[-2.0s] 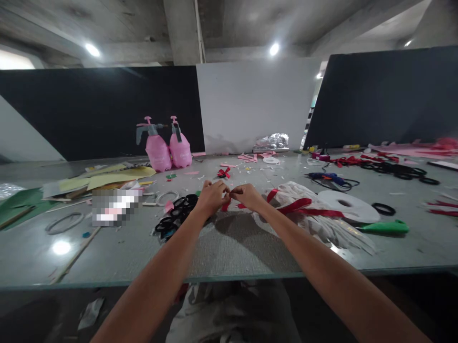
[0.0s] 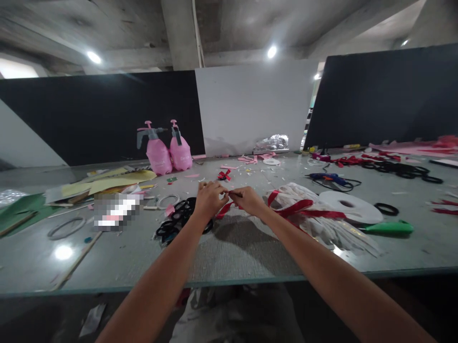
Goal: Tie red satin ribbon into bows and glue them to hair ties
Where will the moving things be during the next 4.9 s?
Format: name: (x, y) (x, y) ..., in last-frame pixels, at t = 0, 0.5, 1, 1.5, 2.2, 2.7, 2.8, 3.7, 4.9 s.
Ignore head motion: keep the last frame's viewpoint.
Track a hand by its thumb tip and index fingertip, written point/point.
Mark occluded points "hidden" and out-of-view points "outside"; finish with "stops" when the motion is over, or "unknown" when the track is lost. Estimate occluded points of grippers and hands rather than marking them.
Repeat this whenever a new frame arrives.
short red satin ribbon: (228, 202) (228, 202) (228, 201) (226, 195) (227, 200) (228, 199) (225, 198) (227, 200) (232, 190)
left hand: (228, 194)/(229, 194) (229, 194)/(230, 195) (228, 194)/(229, 194) (220, 187)/(220, 188) (225, 192)/(227, 191) (228, 195)/(231, 192) (229, 195)/(231, 191) (228, 196)/(229, 195) (228, 186)/(224, 192)
right hand: (231, 195)/(234, 204) (232, 194)/(236, 204) (230, 194)/(231, 204) (232, 189)/(230, 196) (231, 192)/(230, 199) (231, 191)/(232, 197) (231, 190)/(233, 197) (230, 194)/(231, 199) (236, 187)/(239, 194)

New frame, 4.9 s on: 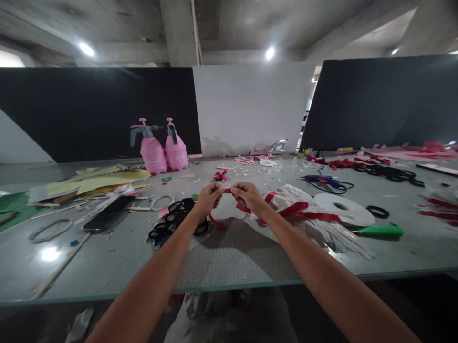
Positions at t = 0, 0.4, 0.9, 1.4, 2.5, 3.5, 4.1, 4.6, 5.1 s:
short red satin ribbon: (228, 191) (229, 190) (234, 181) (234, 185) (239, 177) (243, 175) (246, 178) (242, 178) (237, 179)
left hand: (224, 187)/(219, 194) (227, 192)/(224, 196) (214, 177)/(210, 191) (232, 177)/(224, 189) (243, 169)/(246, 180) (240, 176)/(238, 179) (245, 176)/(232, 175) (230, 175)/(221, 178) (243, 172)/(238, 174)
right hand: (232, 189)/(235, 196) (234, 188)/(236, 193) (255, 171)/(257, 179) (243, 173)/(229, 185) (245, 171)/(247, 176) (250, 179)/(250, 179) (252, 182)/(253, 181) (263, 184)/(264, 187) (251, 172)/(238, 178)

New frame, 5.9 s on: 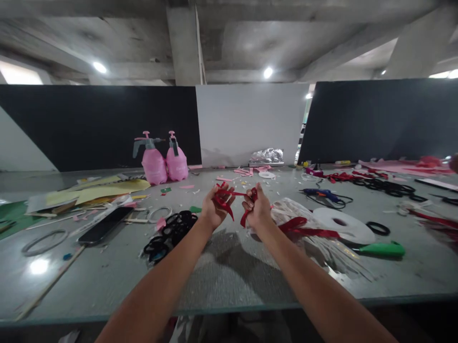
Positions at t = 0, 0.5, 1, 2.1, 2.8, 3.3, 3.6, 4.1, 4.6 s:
short red satin ribbon: (234, 194) (231, 202) (229, 201) (227, 199) (226, 197) (226, 202) (229, 203) (230, 204) (226, 210)
left hand: (219, 188)/(222, 189) (225, 191)/(226, 191) (223, 191)/(224, 193) (217, 192)/(217, 193) (230, 199)/(222, 185) (231, 208)/(225, 183) (231, 204)/(227, 183) (230, 206)/(228, 186) (225, 206)/(229, 190)
right hand: (257, 184)/(255, 195) (236, 193)/(235, 195) (234, 194)/(234, 195) (237, 195)/(236, 196) (230, 200)/(228, 199) (229, 202)/(227, 203) (232, 197)/(232, 198) (229, 203)/(229, 207) (230, 207)/(228, 211)

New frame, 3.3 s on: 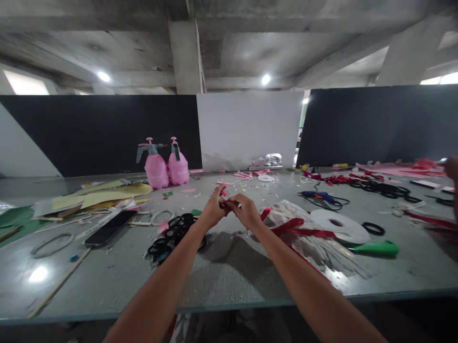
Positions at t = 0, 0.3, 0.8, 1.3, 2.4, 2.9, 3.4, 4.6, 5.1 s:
left hand: (231, 209)/(225, 185) (231, 205)/(227, 185) (230, 207)/(228, 188) (226, 207)/(229, 191) (225, 200)/(225, 201) (224, 199)/(224, 201) (224, 199)/(224, 200) (217, 195)/(217, 196) (226, 201)/(222, 195)
right hand: (229, 203)/(227, 204) (232, 198)/(232, 199) (230, 204)/(229, 208) (230, 207)/(229, 212) (235, 198)/(233, 200) stops

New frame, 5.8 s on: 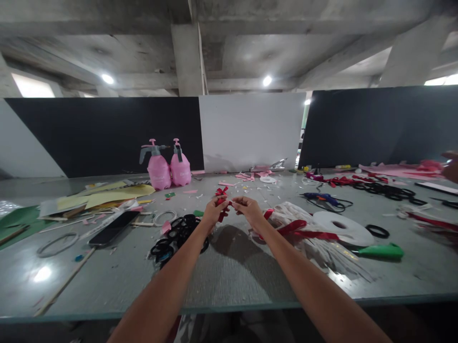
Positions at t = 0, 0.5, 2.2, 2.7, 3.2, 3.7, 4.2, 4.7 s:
left hand: (230, 201)/(227, 197) (232, 205)/(228, 202) (231, 203)/(227, 198) (232, 206)/(230, 202) (229, 203)/(230, 201) (233, 209)/(230, 197) (225, 201)/(224, 199) (229, 202)/(226, 192)

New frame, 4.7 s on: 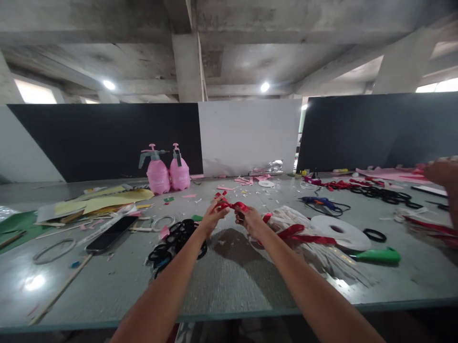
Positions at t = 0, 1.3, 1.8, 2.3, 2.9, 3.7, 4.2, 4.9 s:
left hand: (228, 206)/(224, 197) (228, 207)/(227, 206) (226, 207)/(226, 203) (219, 206)/(221, 208) (225, 205)/(223, 203) (233, 212)/(232, 212) (236, 217)/(234, 212) (223, 202)/(223, 205)

